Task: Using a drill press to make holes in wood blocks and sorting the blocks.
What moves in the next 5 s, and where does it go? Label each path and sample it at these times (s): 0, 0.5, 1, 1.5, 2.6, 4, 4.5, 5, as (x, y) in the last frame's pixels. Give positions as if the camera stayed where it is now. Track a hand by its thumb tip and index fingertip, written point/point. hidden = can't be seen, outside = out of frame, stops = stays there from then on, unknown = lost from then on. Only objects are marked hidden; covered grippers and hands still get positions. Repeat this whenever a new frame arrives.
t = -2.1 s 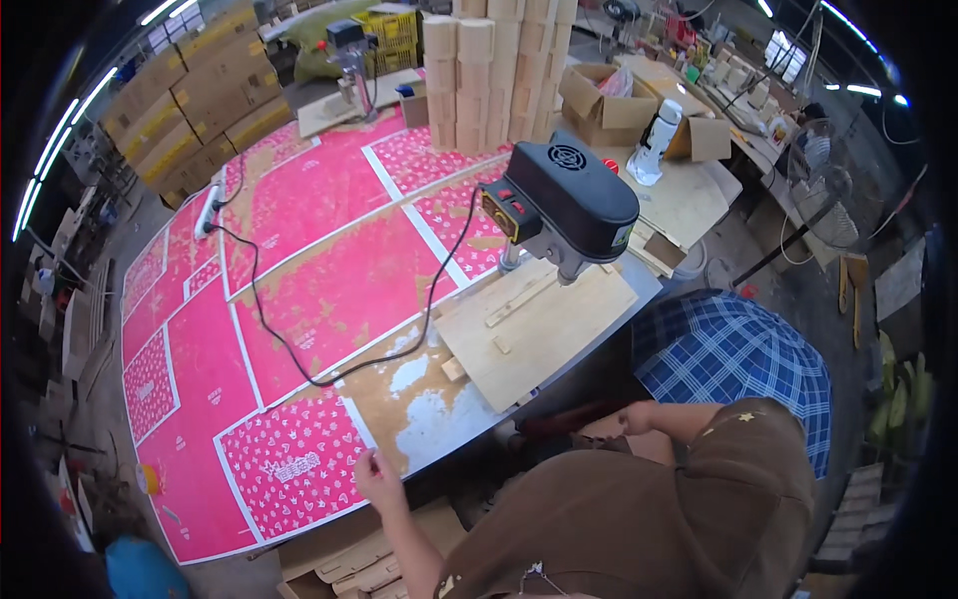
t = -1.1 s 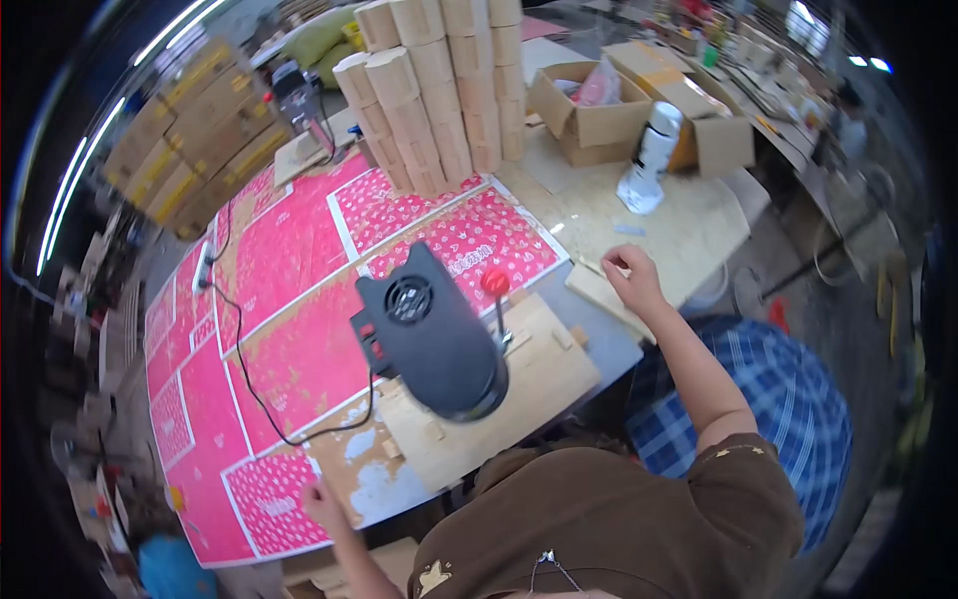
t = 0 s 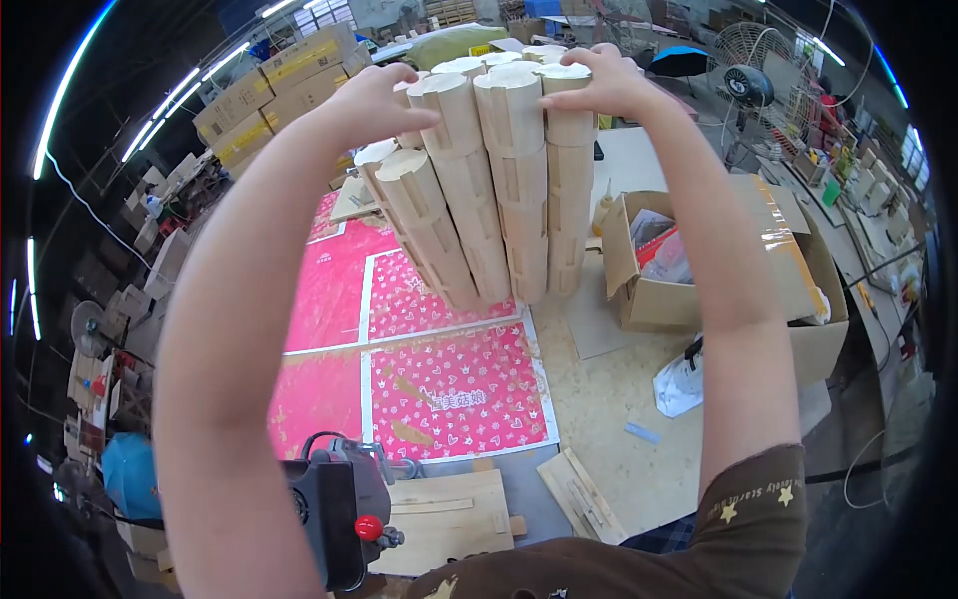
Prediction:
grooved wooden cylinder block: (448, 114) (441, 115) (471, 282) (496, 417) stops
grooved wooden cylinder block: (510, 109) (503, 114) (524, 284) (534, 424) (535, 444) stops
grooved wooden cylinder block: (567, 105) (567, 105) hidden hidden (583, 398) (583, 457) stops
grooved wooden cylinder block: (407, 108) (407, 108) hidden hidden (423, 108) (538, 357) (523, 406) (503, 411)
grooved wooden cylinder block: (458, 69) (458, 69) (458, 69) (458, 69) (458, 69) (526, 283) (573, 417) (545, 394)
left hand: (428, 123)/(412, 78) (462, 110)/(422, 69) (469, 191)/(447, 168) (504, 441)/(486, 388) (436, 102)/(403, 67) (538, 383)/(541, 341) (522, 422)/(504, 378) (499, 443)/(498, 393)
right hand: (548, 103)/(569, 62) (488, 114)/(533, 53) (550, 237)/(581, 143) (535, 445)/(543, 400) (578, 423)/(595, 372) (532, 277)/(534, 198) (569, 419)/(571, 381) (541, 406)/(535, 379)

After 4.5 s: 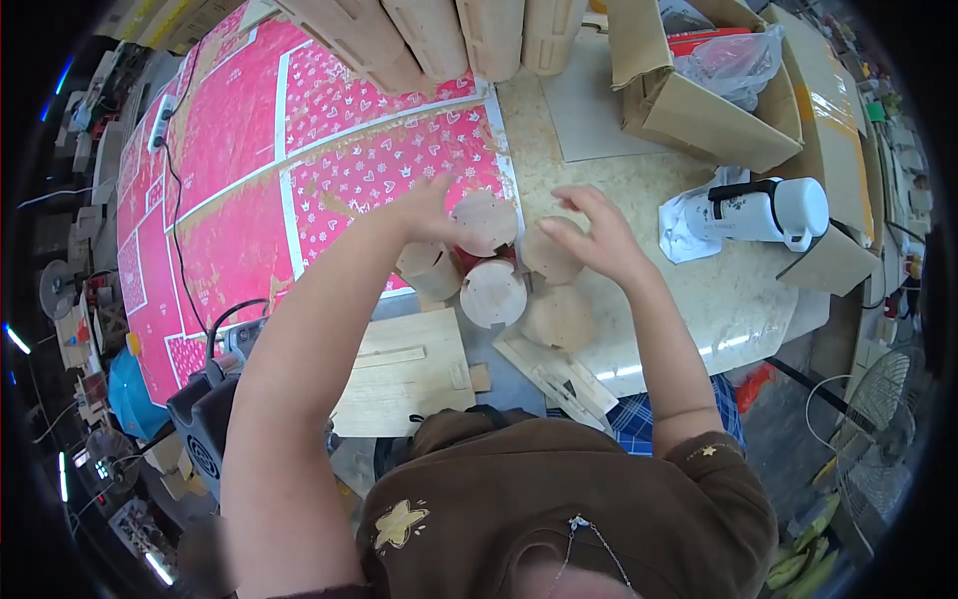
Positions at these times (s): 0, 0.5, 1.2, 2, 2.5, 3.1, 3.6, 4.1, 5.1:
grooved wooden cylinder block: (482, 223) (456, 228) (510, 221) stops
grooved wooden cylinder block: (552, 249) (513, 212) (574, 243) stops
grooved wooden cylinder block: hidden hidden hidden outside (541, 41) (643, 356) (602, 386) (605, 356) (611, 326)
grooved wooden cylinder block: hidden hidden hidden hidden (721, 99) (647, 309) (632, 274) (625, 277) (625, 277)
left hand: (480, 246)/(457, 181) (452, 270)/(449, 201) outside unknown
right hand: (546, 248)/(551, 192) (506, 224)/(499, 183) unknown

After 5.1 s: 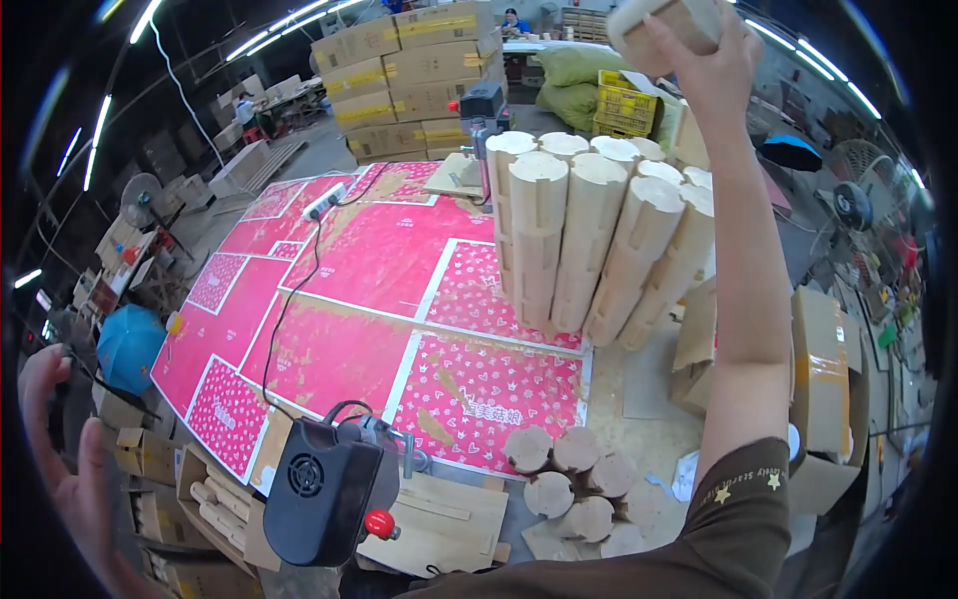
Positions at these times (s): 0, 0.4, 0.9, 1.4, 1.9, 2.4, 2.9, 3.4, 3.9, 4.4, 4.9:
grooved wooden cylinder block: (662, 30) (340, 355) (213, 444) (244, 489) (289, 522) (332, 536) (371, 538) (386, 530) (426, 539) (428, 491) (430, 488)
wooden drilling jig: (557, 544) (557, 544) (569, 551) (581, 558) (590, 565) outside (428, 590) (430, 569) (429, 560) (421, 512) (427, 512)
drill press feed lever with red knob: (379, 523) (379, 523) (379, 523) (379, 523) (379, 523) (379, 523) (379, 523) (379, 523) (379, 523) (371, 514) (363, 504)
left hand: (82, 422)/(46, 358) outside/(128, 358) (140, 480)/(146, 423) (210, 505)/(219, 493) (243, 535)/(254, 518) (290, 544)/(293, 521) (327, 541)/(328, 517) (347, 532)/(346, 510) (384, 564)/(369, 532) (385, 518)/(377, 491) (382, 516)/(380, 495)
right hand: (663, 26)/outside outside/(454, 330) (428, 571)/(444, 548) (559, 571)/(583, 565) (616, 588)/(633, 578) outside outside (466, 585)/(469, 577) (459, 573)/(459, 565) (460, 527)/(461, 515) (374, 477)/(408, 452)

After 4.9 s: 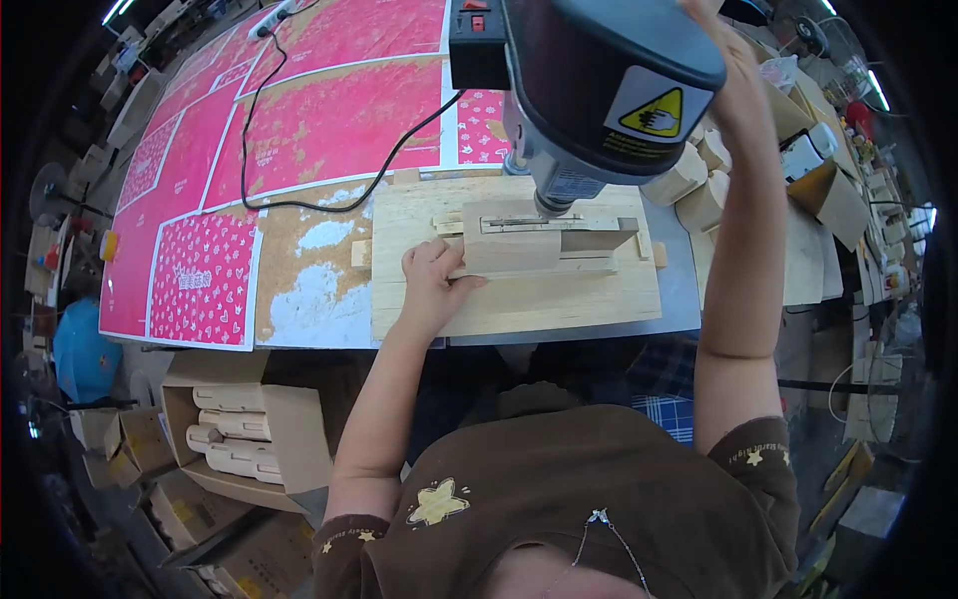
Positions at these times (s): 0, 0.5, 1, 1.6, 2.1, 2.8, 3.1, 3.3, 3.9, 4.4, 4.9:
grooved wooden cylinder block: (512, 237) (507, 240) (507, 242) (539, 239) (540, 238) (540, 233) (425, 289) (417, 303) (468, 314) (535, 284) (508, 243)
wooden drilling jig: (545, 244) (542, 247) (543, 249) (571, 247) (566, 244) (567, 239) (564, 283) (551, 295) (573, 301) (567, 287) (537, 247)
drill press feed lever with red knob: (698, 15) (701, 196) (646, 249) (732, 148) (652, 249) (709, 56) stops
left hand: (477, 285)/(471, 247) (473, 288)/(467, 254) (476, 288)/(468, 263) (505, 285)/(498, 254) (507, 281)/(501, 256) (514, 271)/(502, 245) (400, 310)/(385, 303) (380, 296)/(376, 315) (435, 295)/(430, 320) (504, 306)/(483, 286) (485, 289)/(469, 243)
right hand: outside/(655, 10) (697, 198)/(687, 188) (629, 245)/(628, 234) (708, 132)/(713, 164) (622, 242)/(627, 231) (613, 230)/(619, 210) (618, 272)/(622, 252) (612, 288)/(612, 266) (614, 289)/(616, 266) (607, 281)/(610, 257) (581, 244)/(580, 218)

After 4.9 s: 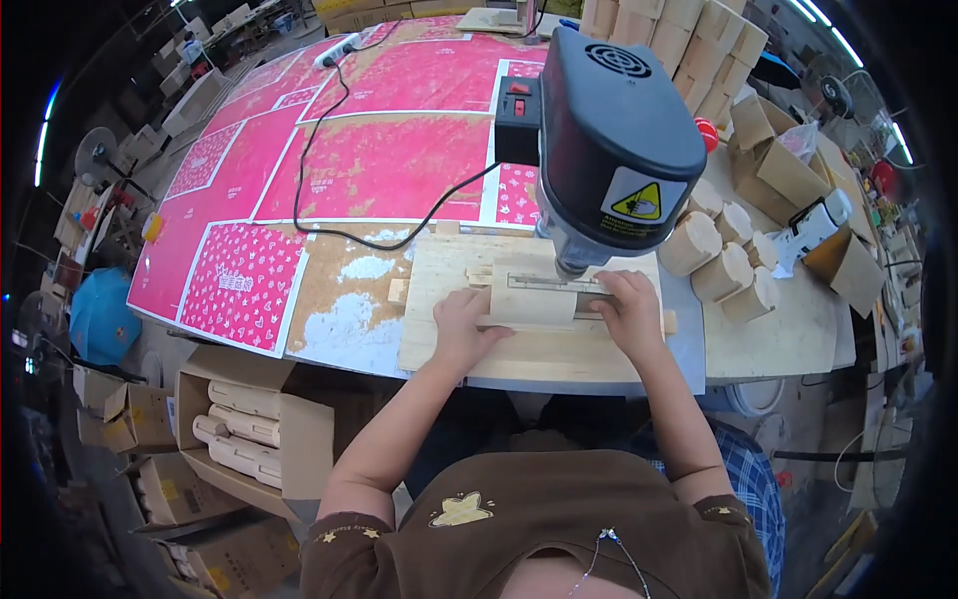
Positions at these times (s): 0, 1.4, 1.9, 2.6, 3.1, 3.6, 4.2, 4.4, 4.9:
grooved wooden cylinder block: (533, 295) (527, 295) (560, 286) (564, 289) (562, 288) (448, 333) (424, 348) (455, 355) (544, 331)
wooden drilling jig: (558, 301) (561, 304) (589, 295) (589, 296) (589, 296) (578, 344) (566, 354) (565, 346) (576, 335)
drill press feed lever with red knob: (705, 135) (694, 307) (723, 166) (662, 314) (706, 137) stops
left hand: (507, 334)/(498, 291) (504, 333)/(497, 307) (531, 322)/(523, 294) (535, 326)/(526, 296) (539, 319)/(530, 297) (421, 356)/(411, 342) (391, 338)/(397, 349) (429, 343)/(424, 362) (526, 345)/(507, 330)
right hand: (598, 301)/(599, 278) (664, 287)/(667, 293) (705, 134)/(698, 157) (646, 296)/(644, 293) (673, 172)/(671, 161) (636, 346)/(638, 324) (624, 350)/(622, 333) (613, 342)/(610, 324) (622, 340)/(619, 319)

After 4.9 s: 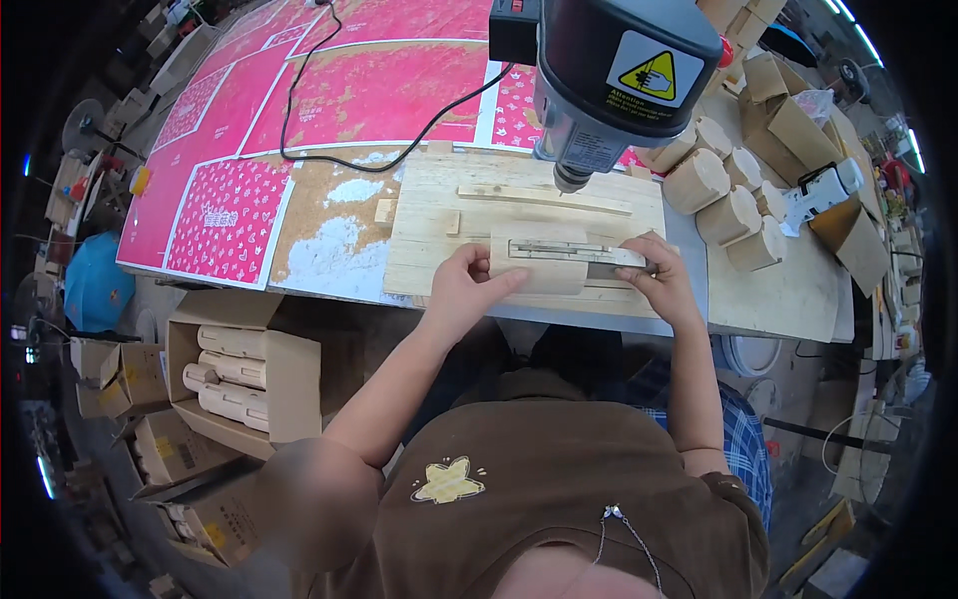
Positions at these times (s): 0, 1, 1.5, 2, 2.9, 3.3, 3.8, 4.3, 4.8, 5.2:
grooved wooden cylinder block: (539, 259) (528, 215) (526, 216) (523, 217) (556, 219) (561, 217) (562, 218) (440, 264) (275, 368) (241, 377)
wooden drilling jig: (573, 267) (563, 224) (562, 229) (558, 229) (586, 230) (589, 228) (592, 231) (573, 306) (539, 312) (521, 300)
drill press feed lever with red knob: (723, 52) (723, 52) (724, 49) (649, 233) (704, 207) (660, 231) (719, 52) hidden hidden hidden
left hand: (519, 272)/(499, 257) (495, 258)/(488, 218) (494, 251)/(488, 227) (489, 251)/(485, 228) (524, 256)/(514, 228) (526, 257)/(522, 219) (541, 257)/(526, 224) (420, 280)/(412, 246) (257, 374)/(262, 368) (233, 372)/(222, 377)
right hand: (621, 274)/(619, 252) (613, 230)/(627, 183) (721, 36)/(717, 66) (625, 223)/(627, 211) (687, 172)/(685, 191) (642, 220)/(637, 215) (706, 63)/(694, 63) (643, 276)/(640, 264) (587, 261)/(581, 255) (575, 255)/(572, 247)

